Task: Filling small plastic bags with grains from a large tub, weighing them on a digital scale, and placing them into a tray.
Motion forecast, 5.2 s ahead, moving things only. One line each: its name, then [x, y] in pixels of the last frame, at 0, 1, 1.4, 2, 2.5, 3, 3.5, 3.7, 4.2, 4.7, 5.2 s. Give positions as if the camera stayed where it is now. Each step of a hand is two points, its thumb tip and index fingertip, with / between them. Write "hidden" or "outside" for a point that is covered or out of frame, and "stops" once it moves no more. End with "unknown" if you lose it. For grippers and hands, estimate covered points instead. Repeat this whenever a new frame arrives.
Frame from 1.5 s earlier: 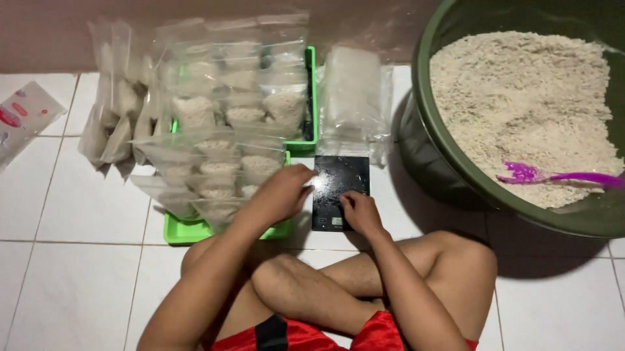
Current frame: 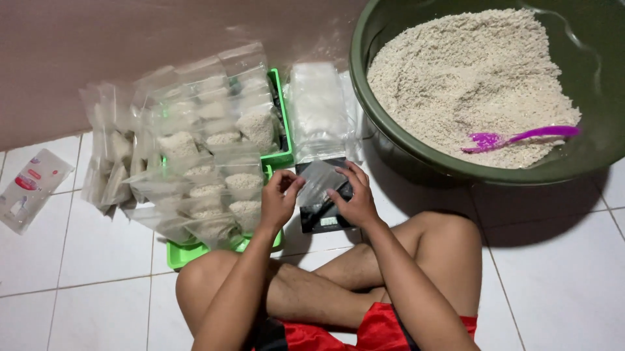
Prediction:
small clear zip bag: [319, 183] [310, 196] [319, 194] [325, 200] [322, 202] [315, 193] [315, 188] [308, 187] [311, 190] [324, 204] [323, 202]
left hand: [302, 180]/[295, 177] [335, 209]/[284, 174] [336, 218]/[297, 169] [336, 225]/[310, 173] [341, 233]/[310, 175] [322, 192]/[318, 199] [314, 199]/[308, 209] [311, 198]/[306, 208] [314, 200]/[308, 207] [315, 207]/[312, 205] [340, 225]/[317, 179]
right hand: [329, 191]/[337, 169] [330, 205]/[324, 199] [338, 192]/[335, 182] [336, 201]/[333, 175] [334, 196]/[330, 189] [326, 197]/[325, 191] [337, 190]/[333, 183] [332, 190]/[329, 182] [336, 191]/[335, 189] [340, 199]/[341, 199] [345, 187]/[344, 186]

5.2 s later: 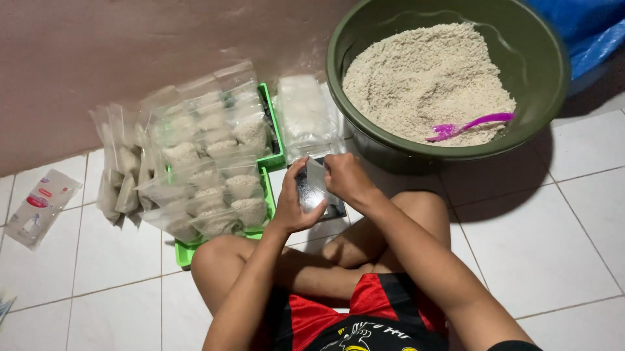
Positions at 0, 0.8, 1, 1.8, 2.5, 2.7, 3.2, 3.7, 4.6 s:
small clear zip bag: [312, 185] [358, 69] [396, 27] [365, 36] [366, 40] [359, 40] [357, 39] [363, 40] [371, 40]
purple plastic scoop: [468, 126] [468, 126] [461, 127] [473, 62] [460, 60] [457, 35] [428, 62] [419, 44] [456, 107]
left hand: [327, 200]/[306, 164] [379, 93]/[353, 27] [415, 53]/[391, 1] [393, 43]/[349, 13] [393, 47]/[347, 16] [390, 43]/[340, 19] [388, 43]/[336, 19] [389, 46]/[343, 17] [398, 50]/[355, 15]
right hand: [330, 173]/[330, 173] [460, 90]/[465, 81] [460, 124]/[481, 126] [482, 78]/[489, 78] [472, 64]/[477, 75] [469, 41]/[474, 41] [430, 68]/[440, 80] [435, 49]/[432, 54] [460, 106]/[473, 114]

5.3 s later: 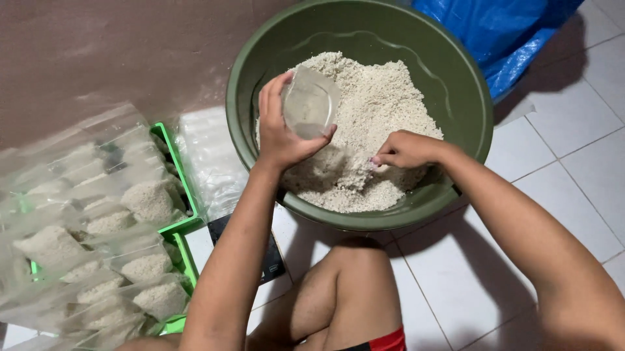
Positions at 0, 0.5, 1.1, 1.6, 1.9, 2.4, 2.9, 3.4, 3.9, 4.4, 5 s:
small clear zip bag: [310, 102] [349, 122] [356, 124] [334, 118] [317, 105] [307, 103] [308, 103] [331, 108] [329, 114] [328, 116] [329, 110]
purple plastic scoop: [375, 163] [451, 115] [382, 118] [358, 109] [428, 123] [369, 153] [367, 144] [432, 94] [385, 97] [328, 109] [394, 126]
left hand: [334, 127]/[288, 75] [355, 158]/[343, 94] [358, 155]/[350, 94] [342, 148]/[328, 87] [331, 132]/[299, 79] [326, 129]/[280, 75] [327, 129]/[280, 77] [342, 139]/[315, 81] [348, 140]/[308, 75] [344, 141]/[308, 75] [342, 138]/[304, 75]
right hand: [380, 161]/[387, 170] [463, 118]/[459, 126] [386, 119]/[406, 124] [376, 82]/[383, 92] [452, 121]/[461, 130] [367, 153]/[373, 161] [368, 142]/[390, 150] [441, 96]/[443, 106] [393, 94]/[408, 107] [351, 113]/[354, 107] [411, 129]/[412, 136]

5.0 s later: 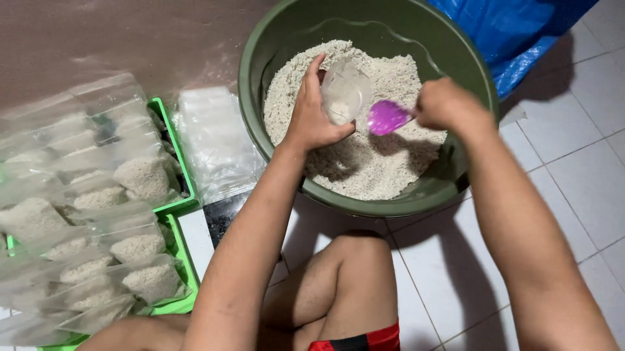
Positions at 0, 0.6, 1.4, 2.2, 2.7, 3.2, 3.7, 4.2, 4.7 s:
small clear zip bag: [345, 94] [347, 95] [347, 98] [354, 103] [352, 122] [245, 145] [222, 250] stops
purple plastic scoop: [407, 115] [389, 122] [389, 83] [404, 177] stops
left hand: [355, 123]/[322, 56] [356, 128]/[323, 56] [360, 132]/[324, 55] [366, 140]/[345, 70] [251, 160]/[211, 95] [156, 251]/[140, 242] [202, 248]/[199, 239] [211, 243]/[210, 242] [205, 243]/[203, 246]
right hand: [422, 120]/[422, 126] [393, 123]/[400, 134] [426, 106]/[423, 116] [365, 131]/[377, 90] [373, 101]/[378, 103] [294, 81]/[299, 92] [235, 242]/[234, 246] [249, 242]/[241, 231] [252, 236]/[252, 216]

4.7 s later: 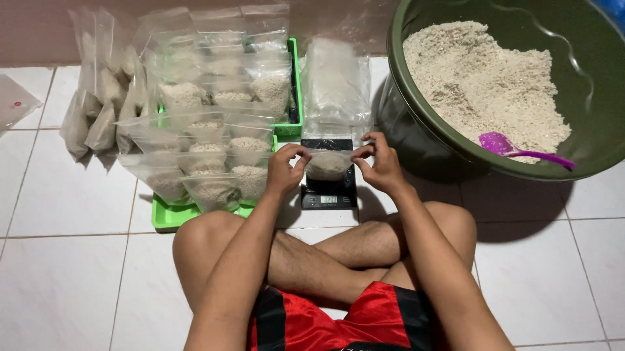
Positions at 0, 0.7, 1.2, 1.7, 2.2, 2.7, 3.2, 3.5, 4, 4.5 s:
left hand: [311, 155]/[310, 155] [311, 157]/[311, 155] [311, 156]/[312, 158] [319, 158]/[318, 155] [324, 157]/[321, 156] [321, 160]/[314, 137] [322, 161]/[314, 131] [329, 166]/[325, 134] [328, 162]/[324, 135] [322, 155]/[307, 124]
right hand: [354, 160]/[363, 140] [356, 159]/[359, 138] [356, 159]/[355, 141] [341, 158]/[338, 135] [336, 160]/[329, 137] [334, 158]/[328, 138] [334, 158]/[329, 137] [349, 160]/[342, 142] [355, 163]/[356, 146] [345, 158]/[340, 145]

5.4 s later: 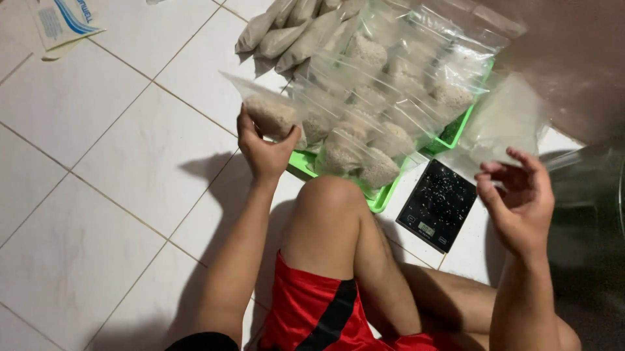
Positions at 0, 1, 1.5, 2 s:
small clear zip bag: [268, 109] [300, 137] stops
left hand: [296, 125]/[243, 104] [313, 157]/[275, 128] [301, 170]/[279, 131] [461, 164]/[452, 144]
right hand: [483, 184]/[509, 152] [446, 224]/[462, 206] [452, 227]/[464, 214] [450, 225]/[459, 205]

